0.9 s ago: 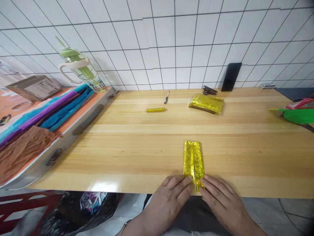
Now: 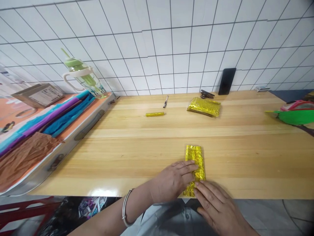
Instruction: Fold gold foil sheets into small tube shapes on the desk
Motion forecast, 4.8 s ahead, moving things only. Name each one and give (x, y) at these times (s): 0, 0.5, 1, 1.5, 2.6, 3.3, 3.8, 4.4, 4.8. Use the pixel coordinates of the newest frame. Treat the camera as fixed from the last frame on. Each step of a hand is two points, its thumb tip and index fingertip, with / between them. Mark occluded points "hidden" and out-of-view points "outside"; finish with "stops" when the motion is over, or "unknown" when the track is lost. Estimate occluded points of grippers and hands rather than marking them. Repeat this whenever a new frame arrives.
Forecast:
folded gold foil sheet: (195, 170) (195, 170) (196, 168) (195, 167) (190, 152) (191, 151) (190, 157) (190, 174) (191, 173)
left hand: (191, 186)/(196, 182) (191, 186)/(200, 171) (196, 181)/(206, 170) (197, 178)/(207, 165) (194, 150)/(199, 138) (195, 152)/(202, 145) (195, 164)/(200, 146) (198, 188)/(202, 164) (193, 191)/(192, 188)
right hand: (201, 204)/(195, 193) (200, 204)/(192, 195) (204, 201)/(193, 193) (200, 200)/(193, 191) (190, 183)/(185, 171) (194, 193)/(185, 172) (192, 196)/(185, 178) (210, 207)/(197, 199) (208, 206)/(197, 199)

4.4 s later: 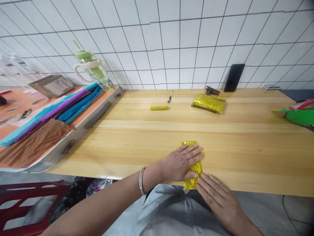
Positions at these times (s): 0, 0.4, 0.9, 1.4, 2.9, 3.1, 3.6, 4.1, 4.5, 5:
left hand: (198, 177)/(204, 156) (194, 180)/(192, 178) (187, 189)/(190, 173) (189, 192)/(192, 171) (184, 183)/(189, 181) (183, 178)/(187, 180) (187, 172)/(186, 176) (187, 176)/(188, 177) (188, 177)/(187, 177) (186, 172)/(186, 175)
right hand: (209, 196)/(196, 188) (207, 195)/(196, 188) (206, 194)/(196, 187) (204, 195)/(194, 187) (206, 188)/(197, 183) (206, 186)/(198, 179) (205, 180)/(199, 175) (205, 183)/(200, 180) (206, 182)/(201, 179) (203, 177)/(202, 178)

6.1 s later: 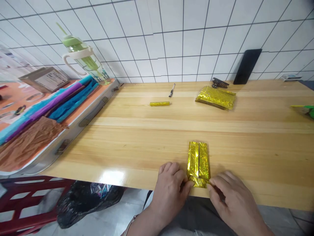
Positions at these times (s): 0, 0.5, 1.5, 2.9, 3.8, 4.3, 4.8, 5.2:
folded gold foil sheet: (199, 165) (199, 165) (200, 166) (200, 166) (210, 175) (209, 174) (210, 178) (204, 177)
left hand: (190, 181)/(186, 185) (189, 180)/(185, 183) (204, 200)/(208, 192) (191, 204)/(203, 193) (202, 195)/(201, 192) (198, 190)/(202, 187) (196, 174)/(198, 168) (194, 180)/(199, 163)
right hand: (211, 186)/(213, 192) (210, 186)/(216, 194) (213, 189)/(209, 188) (209, 206)/(203, 194) (218, 219)/(207, 213) (221, 181)/(217, 163) (234, 215)/(229, 199) (218, 208)/(212, 197)

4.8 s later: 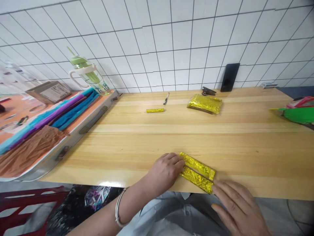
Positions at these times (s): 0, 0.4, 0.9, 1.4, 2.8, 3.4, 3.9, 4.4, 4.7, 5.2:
folded gold foil sheet: (196, 172) (192, 173) (185, 170) (186, 176) (184, 169) (185, 162) (184, 161) (187, 172) (186, 173) (186, 167)
left hand: (185, 169)/(187, 165) (183, 175)/(187, 160) (181, 167)/(191, 155) (182, 181)/(192, 160) (180, 170)/(185, 152) (178, 165)/(184, 148) (173, 186)/(182, 166) (172, 190)/(184, 180) (175, 194)/(183, 186) (177, 181)/(179, 183)
right hand: (217, 203)/(212, 189) (204, 200)/(199, 189) (197, 195)/(194, 180) (206, 194)/(191, 185) (186, 171)/(184, 151) (187, 167)/(185, 147) (194, 194)/(189, 166) (202, 193)/(190, 185) (200, 191)/(190, 187) (198, 186)/(194, 184)

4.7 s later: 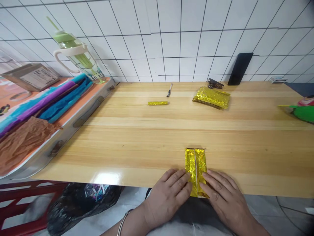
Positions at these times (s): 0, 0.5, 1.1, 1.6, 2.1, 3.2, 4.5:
folded gold foil sheet: (196, 172) (197, 167) (197, 165) (196, 165) (197, 165) (198, 166) (200, 174)
left hand: (186, 194)/(193, 185) (188, 182)/(191, 183) (187, 179)/(187, 183) (185, 179)/(186, 182) (192, 184)/(199, 182) (187, 198)/(199, 187) (187, 187)/(198, 161)
right hand: (211, 191)/(200, 186) (210, 186)/(206, 184) (207, 181)/(209, 186) (207, 182)/(211, 186) (209, 182)/(209, 178) (213, 197)/(204, 186) (215, 199)/(203, 188)

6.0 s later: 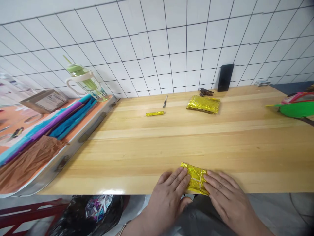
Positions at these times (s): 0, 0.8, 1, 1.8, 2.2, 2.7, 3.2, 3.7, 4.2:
folded gold foil sheet: (194, 178) (192, 157) (191, 156) (191, 155) (191, 153) (191, 155) stops
left hand: (193, 200)/(192, 177) (182, 166)/(185, 163) (183, 165)/(187, 160) (181, 163)/(185, 160) (179, 158)/(184, 156) (178, 160)/(182, 163) stops
right hand: (213, 193)/(203, 187) (208, 165)/(202, 164) (204, 166)/(201, 164) (203, 166)/(202, 164) (206, 163)/(202, 162) (208, 168)/(202, 166) (208, 167)/(203, 166) (207, 167)/(205, 168) (208, 166)/(205, 169)

